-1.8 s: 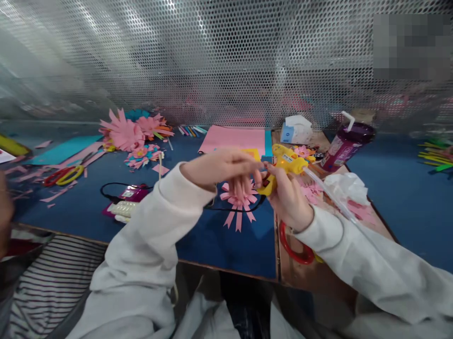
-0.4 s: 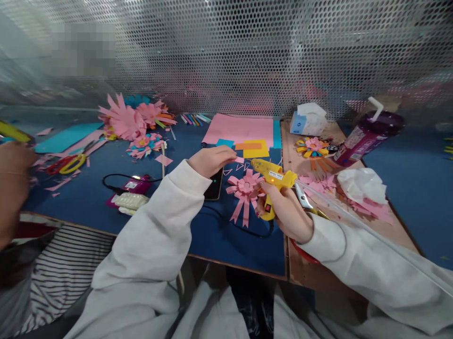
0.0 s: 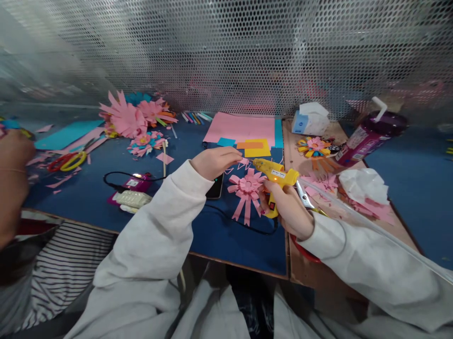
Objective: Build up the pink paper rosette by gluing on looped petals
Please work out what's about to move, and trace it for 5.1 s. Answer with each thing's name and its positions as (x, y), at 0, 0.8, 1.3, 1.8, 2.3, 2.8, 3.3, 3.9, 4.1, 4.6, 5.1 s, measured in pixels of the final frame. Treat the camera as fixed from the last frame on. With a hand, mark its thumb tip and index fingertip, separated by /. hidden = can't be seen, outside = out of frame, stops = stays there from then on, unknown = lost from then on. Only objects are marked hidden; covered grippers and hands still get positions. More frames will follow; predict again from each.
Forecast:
yellow hot glue gun: (275, 176) (274, 178) (273, 179) (277, 176) (276, 177) (276, 178) (276, 178) (275, 179) (274, 180) (294, 165) (301, 150)
pink looped paper petal: (244, 161) (243, 161) (243, 161) (243, 162) (243, 162) (244, 161) (244, 161) (244, 160) (243, 160) (241, 146) (279, 184)
left hand: (239, 164)/(242, 160) (239, 163)/(242, 160) (239, 163)/(242, 159) (239, 164)/(242, 161) (239, 164)/(242, 162) (239, 164)/(243, 161) (239, 164)/(242, 161) (239, 163)/(242, 160) (238, 162)/(242, 159) (236, 151)/(237, 141) (275, 186)/(274, 180)
right hand: (263, 181)/(263, 191) (260, 181)/(263, 193) (260, 182)/(263, 194) (263, 180)/(266, 191) (263, 181)/(265, 193) (263, 182)/(265, 193) (262, 182)/(264, 193) (260, 184)/(263, 193) (260, 184)/(262, 194) (278, 170)/(280, 169) (295, 146)/(278, 148)

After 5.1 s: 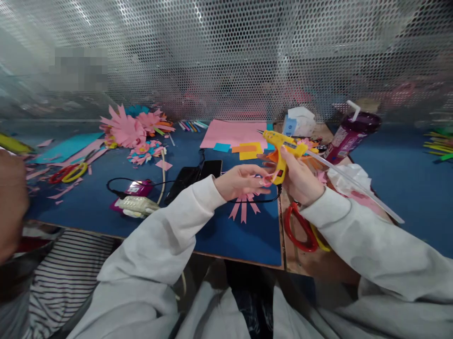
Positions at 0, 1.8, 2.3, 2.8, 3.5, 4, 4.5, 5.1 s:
yellow hot glue gun: (283, 148) hidden hidden hidden (121, 160) stops
pink looped paper petal: (268, 179) (274, 178) (261, 181) (260, 179) (251, 161) (236, 161) (236, 164) (237, 167)
right hand: (280, 145)/(267, 148) (271, 184)/(266, 186) (262, 187)/(268, 195) (260, 186)/(262, 193) (262, 173)/(259, 174) (259, 179)/(256, 176) (260, 180)/(260, 178) (258, 185)/(259, 184)

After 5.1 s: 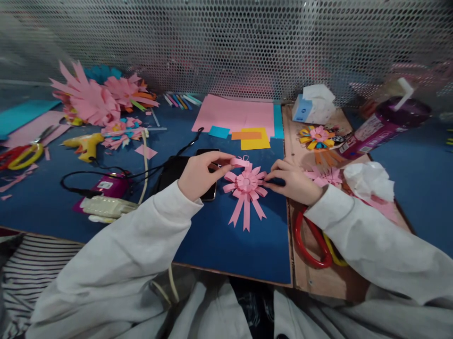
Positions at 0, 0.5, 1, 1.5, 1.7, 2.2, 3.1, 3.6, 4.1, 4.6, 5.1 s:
pink paper rosette: (248, 180) (248, 180) (248, 178) (257, 163) (257, 165) (259, 157) (262, 172) (257, 175) stops
left hand: (234, 165)/(236, 159) (236, 166)/(235, 162) (238, 166)/(236, 162) (240, 168)/(239, 164) (241, 168)/(242, 167) (244, 172)/(241, 164) (227, 164)/(232, 154) (229, 166)/(236, 157) (231, 167)/(238, 158) (232, 169)/(239, 159) (241, 173)/(237, 159)
right hand: (264, 184)/(265, 182) (265, 181)/(266, 182) (264, 179)/(265, 178) (271, 168)/(273, 169) (274, 172)/(272, 172) (263, 175)/(264, 174) (269, 177)/(270, 183) stops

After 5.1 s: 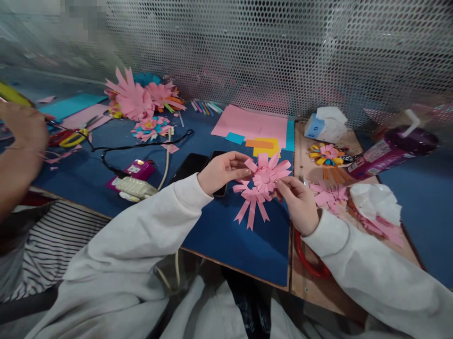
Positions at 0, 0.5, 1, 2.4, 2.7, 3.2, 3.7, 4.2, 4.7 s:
pink paper rosette: (268, 176) (271, 180) (258, 199) (258, 193) (270, 172) (267, 175) stops
left hand: (253, 173)/(250, 162) (243, 152)/(254, 170) (254, 188)/(259, 180) (249, 161)/(257, 173) (249, 159)/(251, 167) (255, 174)/(249, 175) (256, 175)/(247, 177) (256, 176)/(248, 176) (262, 185)/(254, 177)
right hand: (276, 181)/(275, 185) (284, 191)/(282, 186) (280, 207)/(265, 210) (277, 200)/(269, 198) (279, 180)/(280, 183) (276, 182)/(277, 185) (274, 184)/(275, 187) stops

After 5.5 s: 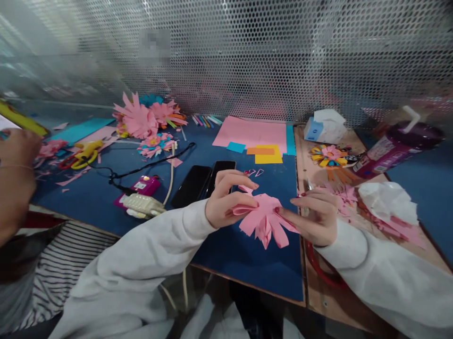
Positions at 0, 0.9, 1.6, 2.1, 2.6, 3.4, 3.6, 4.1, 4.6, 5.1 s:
pink paper rosette: (265, 214) (264, 214) (264, 213) (265, 213) (264, 213) (267, 190) (265, 191) (263, 192) (263, 192) (268, 181)
pink looped paper petal: (243, 210) (241, 211) (241, 210) (241, 208) (247, 193) (254, 175) (252, 175) (250, 178) (250, 179) hidden
left hand: (260, 212)/(256, 207) (256, 210)/(255, 206) (257, 211)/(259, 210) (257, 211)/(259, 204) (257, 211)/(258, 204) (263, 192)/(255, 189) (263, 193)/(255, 188) (260, 191)/(252, 192) (262, 194)/(253, 194) (241, 183)/(244, 177)
right hand: (278, 205)/(281, 212) (278, 209)/(283, 215) (277, 210)/(286, 213) (278, 211)/(282, 215) (277, 210)/(279, 213) (277, 196)/(276, 201) (275, 197)/(275, 201) (275, 198)/(278, 204) (276, 193)/(279, 181) (276, 177)/(279, 178)

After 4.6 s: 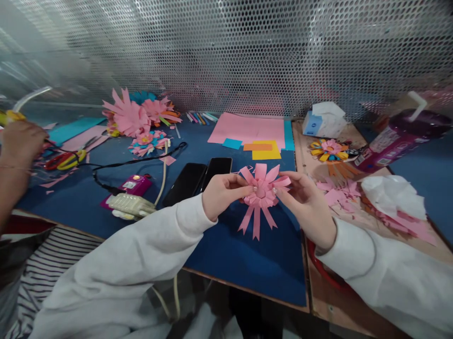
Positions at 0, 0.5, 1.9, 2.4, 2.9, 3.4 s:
pink paper rosette: (261, 189) (267, 177) (258, 188) (258, 189) (258, 188) (260, 185)
left hand: (260, 191)/(250, 192) (238, 181)/(242, 174) (240, 183)/(242, 179) (235, 199)/(235, 195) (237, 199)/(238, 193) (238, 199)/(240, 190)
right hand: (276, 189)/(278, 177) (275, 172)/(278, 174) (271, 184)/(273, 180) (272, 184)/(274, 183) stops

